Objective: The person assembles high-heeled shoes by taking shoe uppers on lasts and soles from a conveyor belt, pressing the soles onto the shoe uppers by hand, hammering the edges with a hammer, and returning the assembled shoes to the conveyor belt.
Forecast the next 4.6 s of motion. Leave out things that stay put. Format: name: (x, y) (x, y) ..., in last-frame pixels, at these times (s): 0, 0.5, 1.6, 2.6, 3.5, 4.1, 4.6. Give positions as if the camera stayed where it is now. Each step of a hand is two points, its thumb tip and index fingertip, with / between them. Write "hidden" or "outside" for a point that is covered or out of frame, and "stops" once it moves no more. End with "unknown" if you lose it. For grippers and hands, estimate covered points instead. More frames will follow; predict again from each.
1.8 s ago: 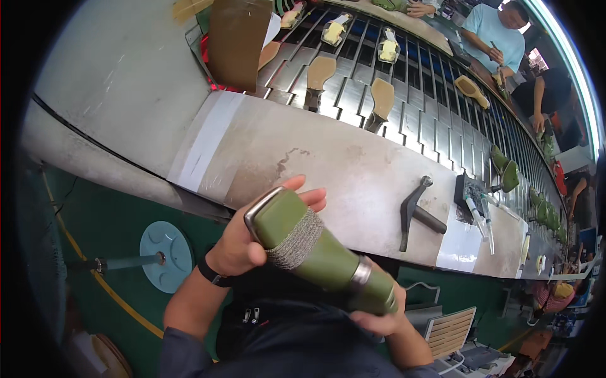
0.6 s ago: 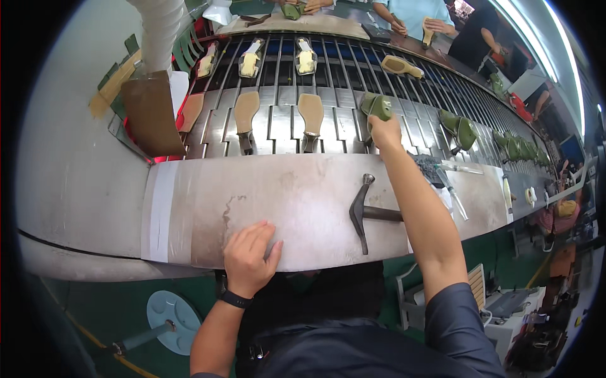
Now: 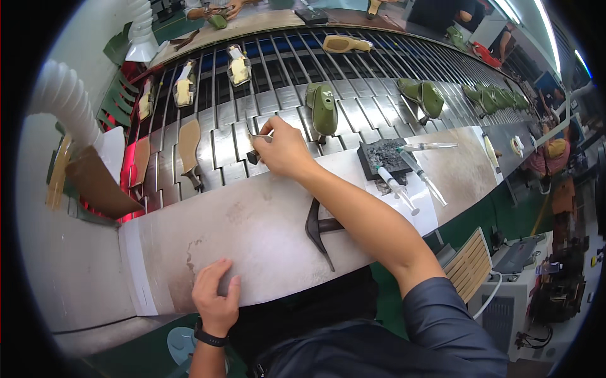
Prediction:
tan sole with metallic heel: (259, 137) (248, 163) (262, 168) (268, 227) (264, 231) (286, 288) (301, 323)
silver-strapped shoe upper on green last: (239, 67) (239, 67) (193, 266) (187, 276) (217, 290) (130, 338) (152, 356)
left hand: (233, 275)/(227, 259) (245, 90)/(215, 79) (203, 301)/(159, 282) (209, 311)/(179, 302) (256, 328)/(243, 327) (125, 316)/(103, 272) (141, 315)/(129, 259)
right hand: (264, 144)/(267, 135) (262, 172)/(256, 180) (256, 198)/(265, 186) (257, 242)/(271, 274) (272, 286)/(275, 264) (320, 333)/(314, 320) (284, 349)/(276, 345)

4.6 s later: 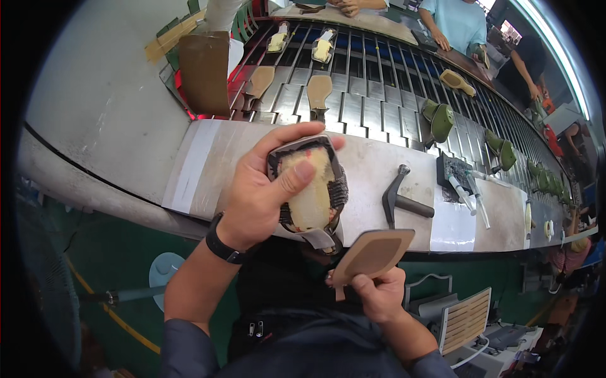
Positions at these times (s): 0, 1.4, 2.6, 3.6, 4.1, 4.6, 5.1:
tan sole with metallic heel: (369, 260) (332, 260) (370, 196) (239, 266) (223, 249) (239, 200) (300, 177)
silver-strapped shoe upper on green last: (309, 192) (315, 206) (317, 195) (258, 229) (257, 219) (270, 178) (267, 196)
left hand: (306, 160)/(313, 120) (329, 227)/(352, 178) (336, 153)/(368, 111) (225, 211)/(219, 199) (219, 188)/(215, 177) (229, 106)/(250, 103) (298, 80)/(323, 76)
right hand: (354, 272)/(342, 269) (328, 269)/(315, 274) (372, 204)/(350, 206) (251, 290)/(268, 288) (240, 275)/(268, 287) (262, 229)/(274, 255) (314, 188)/(294, 209)

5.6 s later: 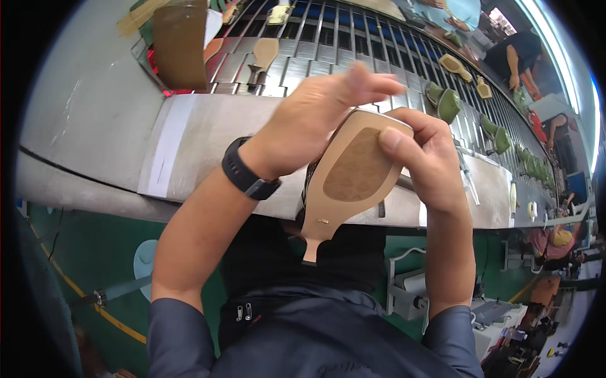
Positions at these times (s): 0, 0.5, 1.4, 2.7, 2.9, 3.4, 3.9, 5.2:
tan sole with metallic heel: (348, 180) (312, 187) (310, 200) (316, 184) (315, 186) (311, 182) (306, 180) (260, 201)
silver-strapped shoe upper on green last: (312, 180) (297, 200) (292, 191) (291, 182) (290, 184) (286, 184) (282, 183) (262, 174)
left hand: (348, 66)/(383, 90) (245, 99)/(291, 119) (272, 120)/(317, 140) (323, 101)/(321, 115) (322, 102)/(319, 115) (318, 101)/(317, 112) (317, 105)/(316, 114) (260, 218)/(247, 180)
right hand: (385, 130)/(376, 118) (345, 237)/(350, 206) (323, 179)/(315, 151) (303, 141)/(321, 128) (301, 151)/(319, 133) (304, 165)/(305, 152) (295, 171)/(298, 161) (277, 187)/(286, 162)

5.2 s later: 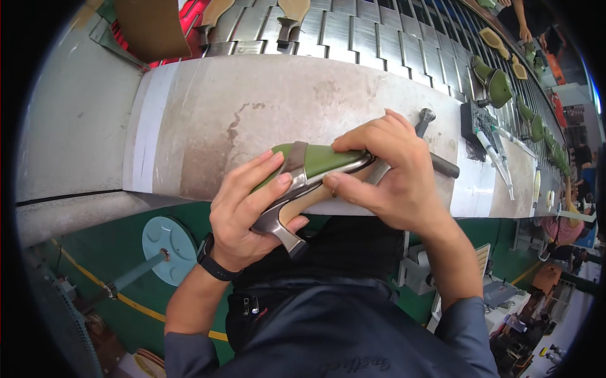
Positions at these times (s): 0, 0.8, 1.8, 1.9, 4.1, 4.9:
tan sole with metallic heel: (311, 198) (294, 214) (335, 144) (343, 143) (343, 142) (324, 155)
silver-strapped shoe upper on green last: (312, 163) (286, 167) (323, 126) (326, 127) (337, 127) (320, 132)
dark cobbler's hammer: (426, 151) (426, 151) (426, 151) (412, 154) (354, 206) (323, 201)
left hand: (309, 217)/(293, 173) (310, 212)/(294, 176) (327, 155)/(310, 125) (326, 157)/(308, 128) (323, 166)/(337, 87) (310, 146)/(310, 113)
right hand: (333, 180)/(344, 147) (315, 201)/(308, 155) (422, 165)/(417, 135) (424, 169)/(412, 138) (322, 210)/(336, 176) (314, 228)/(313, 202)

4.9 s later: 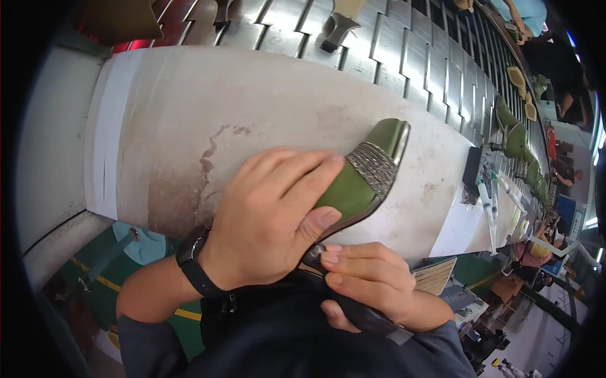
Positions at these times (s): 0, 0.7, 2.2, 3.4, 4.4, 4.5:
tan sole with metallic heel: (350, 225) (355, 191) (345, 270) (313, 215) (315, 188) (314, 182)
silver-strapped shoe upper on green last: (348, 192) (349, 174) (300, 257) (267, 204) (274, 195) (272, 195)
dark cobbler's hammer: (358, 307) (466, 182) (431, 321) (354, 346) (397, 210) (389, 208)
left hand: (334, 210)/(337, 158) (350, 202)/(360, 128) (357, 294)/(324, 327) (297, 257)/(298, 258) (306, 267)/(305, 268) (302, 271)/(305, 270)
right hand: (322, 290)/(328, 273) (437, 152)/(431, 140) (394, 324)/(397, 300) (317, 333)/(320, 315) (355, 215)/(346, 198) (349, 209)/(341, 191)

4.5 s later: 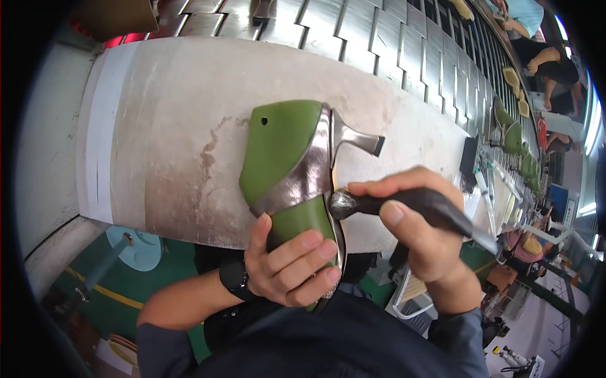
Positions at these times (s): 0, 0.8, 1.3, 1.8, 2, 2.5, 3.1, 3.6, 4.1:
tan sole with metallic heel: (336, 180) (328, 176) (333, 202) (333, 207) (339, 210) (336, 206) (326, 198) stops
silver-strapped shoe upper on green last: (294, 194) (287, 195) (292, 193) (290, 198) (293, 196) (289, 193) (286, 190) stops
dark cobbler's hammer: (419, 202) (417, 175) (409, 198) (451, 239) (391, 220) (379, 217) (367, 222) (363, 220) (357, 223)
left hand: (326, 268)/(333, 267) (320, 255)/(326, 260) (330, 246)/(326, 248) (328, 253)/(330, 248) (322, 248)/(332, 247) (326, 249)/(331, 251) (321, 249)/(327, 250) stops
right hand: (383, 205)/(373, 187) (364, 185)/(356, 174) (372, 190)/(367, 189) (409, 214)/(442, 179) (351, 203)/(373, 160) (344, 197)/(362, 158) (341, 194)/(353, 160) (340, 193)/(351, 159) (352, 190)/(340, 155)

